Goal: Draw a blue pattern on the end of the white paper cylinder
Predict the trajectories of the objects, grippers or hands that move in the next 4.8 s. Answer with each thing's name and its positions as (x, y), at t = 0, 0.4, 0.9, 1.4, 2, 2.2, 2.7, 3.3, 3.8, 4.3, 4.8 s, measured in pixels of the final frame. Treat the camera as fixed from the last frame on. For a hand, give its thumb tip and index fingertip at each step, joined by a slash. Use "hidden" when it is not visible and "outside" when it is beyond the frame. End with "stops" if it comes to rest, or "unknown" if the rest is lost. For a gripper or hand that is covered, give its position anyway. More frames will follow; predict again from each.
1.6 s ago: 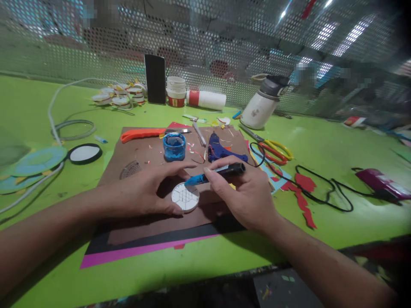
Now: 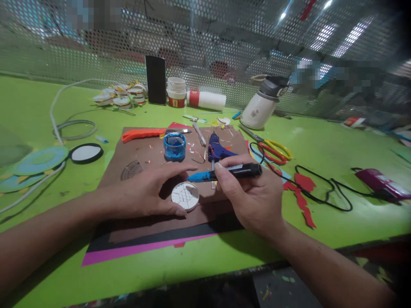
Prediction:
black marker with blue paint-covered tip: (224, 174) (219, 175) (215, 177) (212, 178) (211, 178) (210, 181) (216, 177) (214, 177) (214, 177) (213, 178) (219, 176)
left hand: (191, 215)/(201, 170) (183, 215)/(199, 169) (187, 215)/(198, 162) stops
right hand: (208, 168)/(215, 176) (201, 168)/(210, 177) (196, 173)/(201, 182) (193, 175)/(198, 182) (190, 176)/(196, 183) (188, 180)/(193, 185) (200, 170)/(201, 183) (198, 172)/(198, 182) (198, 172)/(199, 182) (197, 170)/(201, 184) (202, 168)/(208, 181)

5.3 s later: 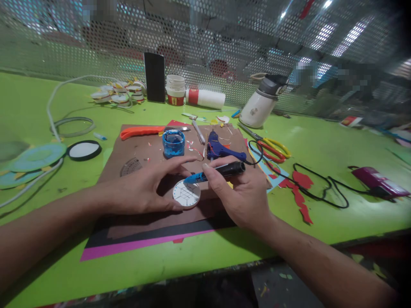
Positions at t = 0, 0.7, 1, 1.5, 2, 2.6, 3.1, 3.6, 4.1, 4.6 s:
black marker with blue paint-covered tip: (215, 173) (213, 173) (212, 175) (224, 171) (223, 168) (214, 174) (212, 174) (212, 175) (221, 171) (219, 171)
right hand: (198, 167)/(202, 179) (197, 168)/(199, 179) (195, 171)/(198, 182) (208, 162)/(210, 176) (200, 156)/(213, 171) (195, 170)/(202, 177) (194, 170)/(202, 178) (194, 171)/(200, 181) (199, 163)/(207, 176) (202, 164)/(207, 179)

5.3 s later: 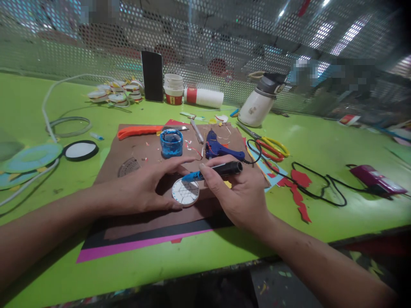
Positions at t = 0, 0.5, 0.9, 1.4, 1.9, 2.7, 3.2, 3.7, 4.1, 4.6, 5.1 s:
black marker with blue paint-covered tip: (212, 172) (211, 172) (210, 173) (207, 177) (202, 179) (214, 172) (211, 172) (209, 176) (222, 173) (215, 172) (214, 173)
right hand: (197, 166)/(197, 178) (194, 167)/(196, 177) (194, 168)/(195, 178) (188, 174)/(190, 182) (181, 176)/(188, 191) (197, 167)/(200, 177) (193, 168)/(196, 177) (193, 171)/(194, 180) (206, 164)/(208, 178) (200, 166)/(202, 176) (199, 167)/(202, 179)

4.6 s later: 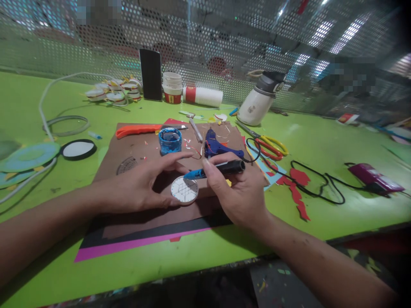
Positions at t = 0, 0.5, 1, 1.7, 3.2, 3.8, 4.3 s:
black marker with blue paint-covered tip: (214, 170) (212, 171) (211, 171) (223, 167) (208, 171) (210, 173) (212, 168)
left hand: (182, 203)/(196, 154) (182, 204)/(198, 157) (184, 205)/(198, 159) (186, 203)/(195, 160) (184, 202)/(198, 159) (183, 204)/(197, 162) (184, 202)/(197, 163)
right hand: (199, 164)/(201, 174) (198, 166)/(201, 177) (193, 165)/(198, 176) (206, 152)/(214, 176) (190, 165)/(191, 176) (194, 167)/(194, 177) (196, 166)/(200, 173)

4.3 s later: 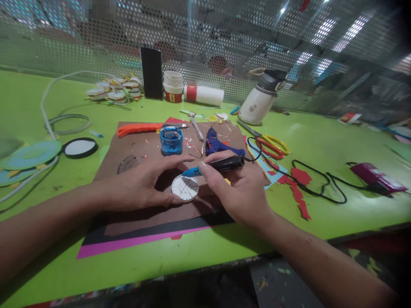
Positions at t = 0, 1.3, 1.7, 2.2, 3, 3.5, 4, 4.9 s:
right hand: (196, 165)/(201, 171) (192, 168)/(195, 175) (191, 165)/(197, 174) (203, 162)/(211, 174) (189, 168)/(192, 174) (188, 169)/(189, 173) (192, 169)/(189, 176) (195, 165)/(197, 174)

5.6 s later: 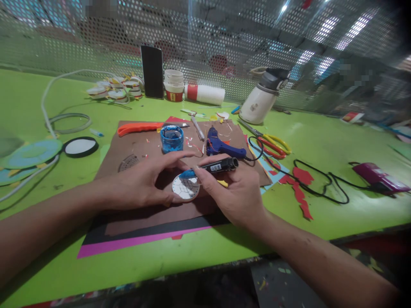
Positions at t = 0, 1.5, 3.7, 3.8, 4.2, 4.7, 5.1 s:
black marker with blue paint-covered tip: (208, 169) (223, 161) (193, 118) (198, 121) (223, 134) (222, 157) (224, 153)
left hand: (181, 200)/(198, 153) (187, 198)/(196, 161) (186, 194)/(200, 173) (186, 194)/(202, 171) (184, 195)/(194, 169) (184, 196)/(193, 165) (181, 199)/(191, 161)
right hand: (189, 169)/(189, 176) (203, 157)/(211, 165) (180, 118)/(183, 124) unknown

